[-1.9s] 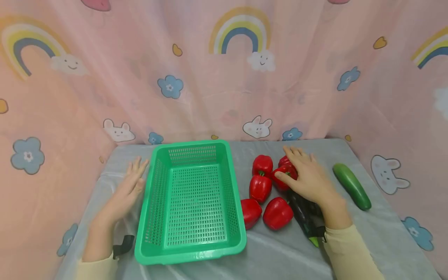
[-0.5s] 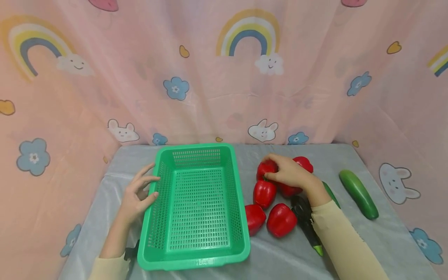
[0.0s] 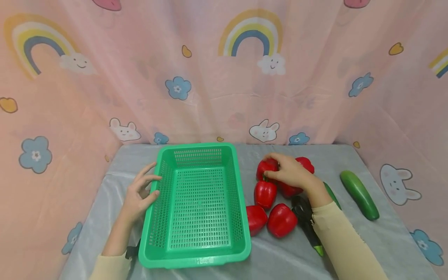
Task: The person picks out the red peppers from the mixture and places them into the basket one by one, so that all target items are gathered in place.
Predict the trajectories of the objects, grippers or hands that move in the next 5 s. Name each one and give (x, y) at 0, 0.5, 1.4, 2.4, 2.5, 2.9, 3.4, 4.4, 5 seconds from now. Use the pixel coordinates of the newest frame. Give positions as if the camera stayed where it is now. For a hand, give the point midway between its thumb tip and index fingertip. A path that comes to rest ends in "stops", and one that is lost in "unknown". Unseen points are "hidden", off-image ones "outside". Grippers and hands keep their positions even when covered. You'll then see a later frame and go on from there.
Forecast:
red bell pepper: (267, 170) (264, 164) (247, 154) (218, 152) (215, 151) (202, 154) (188, 157) (181, 167) (182, 170)
right hand: (273, 167) (270, 161) (254, 152) (225, 148) (221, 148) (209, 151) (196, 156) (188, 163) (189, 169)

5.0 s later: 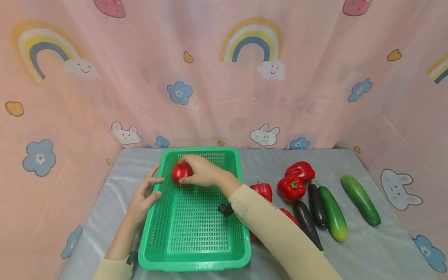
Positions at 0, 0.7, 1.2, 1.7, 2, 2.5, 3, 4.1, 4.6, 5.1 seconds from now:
right hand: (190, 172) (190, 176) (189, 176) (190, 176) (189, 175) (189, 171) (193, 165) (209, 166) (230, 167) (247, 171)

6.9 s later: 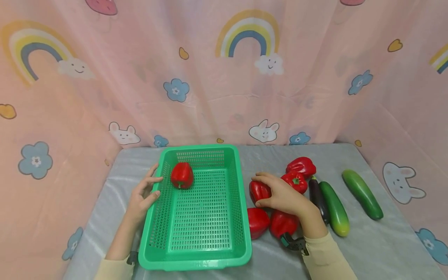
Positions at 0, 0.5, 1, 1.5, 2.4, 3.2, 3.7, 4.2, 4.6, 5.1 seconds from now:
red bell pepper: (260, 191) (261, 193) (260, 193) (259, 192) (261, 185) (259, 175) (250, 165) (235, 160) (225, 158) (213, 154)
right hand: (263, 190) (264, 191) (263, 190) (262, 188) (265, 182) (263, 172) (254, 161) (238, 157) (228, 155) (217, 151)

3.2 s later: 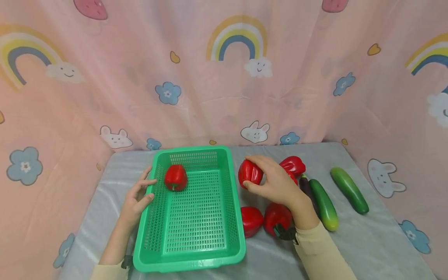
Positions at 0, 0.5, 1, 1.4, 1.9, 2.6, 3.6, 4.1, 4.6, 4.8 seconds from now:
red bell pepper: (251, 173) (242, 164) (228, 159) (218, 158) (207, 154) (195, 158) (193, 164) (196, 170) (195, 172) (195, 174)
right hand: (255, 171) (246, 161) (230, 157) (220, 156) (210, 152) (198, 156) (196, 162) (199, 169) (199, 171) (198, 173)

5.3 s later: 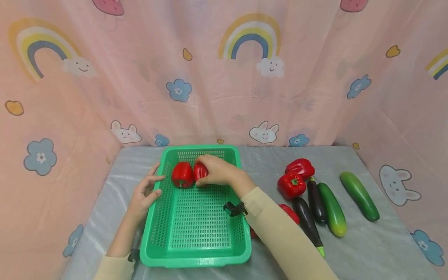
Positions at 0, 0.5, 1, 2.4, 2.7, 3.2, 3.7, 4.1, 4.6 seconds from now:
right hand: (205, 172) (205, 171) (205, 172) (206, 162) (209, 160) (214, 161) (228, 163) (243, 163) (260, 162)

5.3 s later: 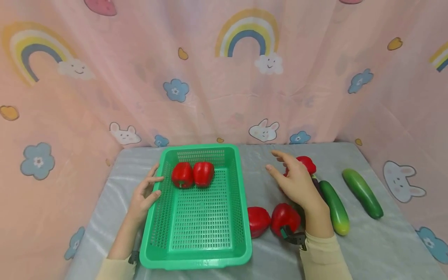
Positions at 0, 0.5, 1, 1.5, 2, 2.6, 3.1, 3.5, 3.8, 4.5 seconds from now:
right hand: (278, 159) (296, 156) (311, 155) (311, 159) stops

